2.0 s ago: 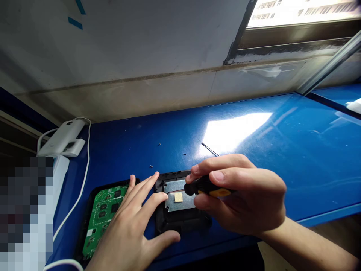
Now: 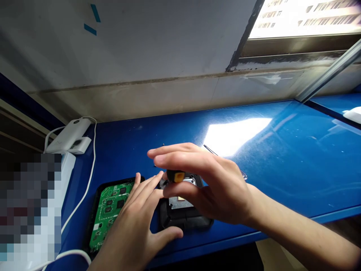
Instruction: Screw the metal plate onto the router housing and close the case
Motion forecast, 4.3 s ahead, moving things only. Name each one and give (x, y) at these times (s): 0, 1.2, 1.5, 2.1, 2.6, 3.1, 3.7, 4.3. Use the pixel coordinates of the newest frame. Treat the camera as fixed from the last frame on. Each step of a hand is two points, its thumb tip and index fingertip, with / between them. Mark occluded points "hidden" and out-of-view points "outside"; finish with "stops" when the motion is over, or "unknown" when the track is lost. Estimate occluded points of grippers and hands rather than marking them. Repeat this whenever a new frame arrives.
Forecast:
black and yellow screwdriver: (175, 178) (160, 182) (168, 183) (162, 175) (165, 177) (161, 170) (171, 178) (170, 179)
left hand: (173, 222)/(170, 192) (179, 224)/(169, 199) (177, 221)/(171, 187) (178, 223)/(171, 199) (177, 221)/(175, 183) (179, 223)/(170, 197) (176, 221)/(172, 188) (174, 220)/(169, 195)
right hand: (164, 193)/(152, 169) (170, 173)/(140, 166) (140, 195)/(143, 171) (141, 183)/(142, 163) (134, 195)/(140, 165) (148, 177)/(139, 153) (144, 190)/(149, 165) (154, 191)/(149, 165)

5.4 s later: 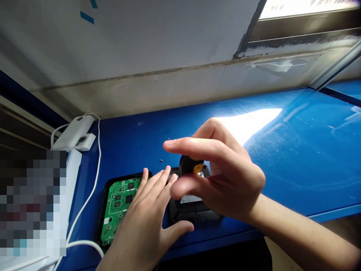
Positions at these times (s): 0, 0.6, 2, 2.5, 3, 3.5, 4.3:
black and yellow screwdriver: (190, 167) (188, 155) (185, 162) (174, 166) (170, 165) (174, 164) (192, 149)
right hand: (170, 189)/(164, 153) (181, 153)/(166, 134) (170, 169)/(169, 147) (172, 167)/(148, 155) (169, 166)/(146, 151) (160, 178)/(159, 158) (182, 148)/(178, 114)

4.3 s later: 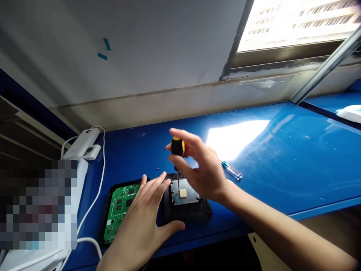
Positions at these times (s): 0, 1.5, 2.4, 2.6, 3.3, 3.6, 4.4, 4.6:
black and yellow screwdriver: (178, 157) (212, 169) (210, 166) stops
black router case tray: (122, 212) (122, 212) (122, 212) (122, 212) (122, 212) (122, 212) (153, 208) (154, 208)
left hand: (177, 215)/(172, 181) (133, 204)/(129, 187) (120, 213)/(130, 205) (118, 211)/(127, 212) (137, 213)/(135, 200) (170, 234)/(150, 188) (153, 237)/(141, 182) (152, 235)/(142, 178)
right hand: (172, 156)/(169, 132) (202, 157)/(199, 147) (163, 234)/(155, 206) (163, 232)/(156, 206) (162, 231)/(155, 207) (162, 223)/(157, 205) (172, 234)/(171, 188) (179, 244)/(171, 191)

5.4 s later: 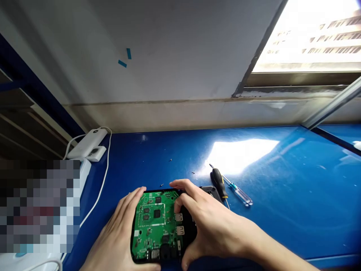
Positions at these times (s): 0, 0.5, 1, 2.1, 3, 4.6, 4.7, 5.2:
green circuit board: (159, 224) (157, 222) (155, 214) (162, 214) (162, 210) (164, 235) (163, 222) (161, 199)
left hand: (143, 249)/(145, 189) (149, 252)/(142, 190) (152, 249)/(135, 184) (149, 232)/(135, 182) (153, 225)/(130, 182) (183, 235)/(136, 174) (173, 230)/(131, 173) (139, 207)/(126, 174)
right hand: outside/(176, 213) (181, 243)/(168, 200) (185, 214)/(163, 180) (189, 222)/(170, 176) (175, 238)/(167, 177) outside/(181, 171) (173, 257)/(185, 167) (172, 232)/(190, 165)

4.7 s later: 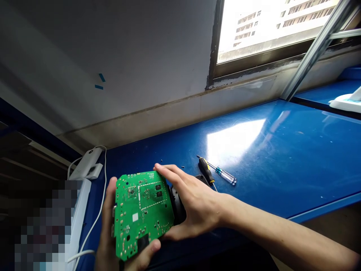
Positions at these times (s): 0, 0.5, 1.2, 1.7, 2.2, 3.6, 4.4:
green circuit board: (143, 212) (145, 195) (146, 202) (149, 202) (151, 205) (136, 216) (152, 216)
left hand: (156, 218)/(113, 179) (128, 206)/(117, 183) (144, 218)/(114, 182) (146, 210)/(139, 178) (152, 208)/(144, 176) (145, 252)/(117, 181) (146, 246)/(125, 192)
right hand: (165, 243)/(155, 163) (162, 222)/(158, 160) (163, 227)/(156, 163) (164, 223)/(151, 170) (161, 226)/(150, 175) (166, 229)/(154, 168) (173, 218)/(155, 179)

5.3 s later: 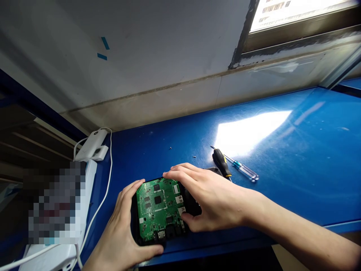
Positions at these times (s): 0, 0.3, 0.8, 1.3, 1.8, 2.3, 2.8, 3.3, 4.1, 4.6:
black router cover with metal plate: (204, 195) (204, 195) (204, 195) (204, 195) (204, 195) (204, 200) (197, 195) (149, 205) (163, 205) (154, 207)
left hand: (154, 233)/(143, 182) (155, 234)/(142, 182) (157, 238)/(143, 183) (154, 233)/(152, 189) (153, 229)/(154, 190) (155, 228)/(155, 189) (161, 228)/(154, 185) (162, 219)/(132, 178) (160, 215)/(146, 173) (153, 215)/(136, 175)
right hand: (184, 214)/(162, 178) (185, 214)/(163, 179) (183, 213)/(163, 180) (176, 199)/(164, 178) (196, 163)/(193, 141) (227, 227)/(195, 166) (223, 209)/(194, 157) (177, 217)/(150, 161) (175, 234)/(167, 202) (173, 235)/(154, 181)

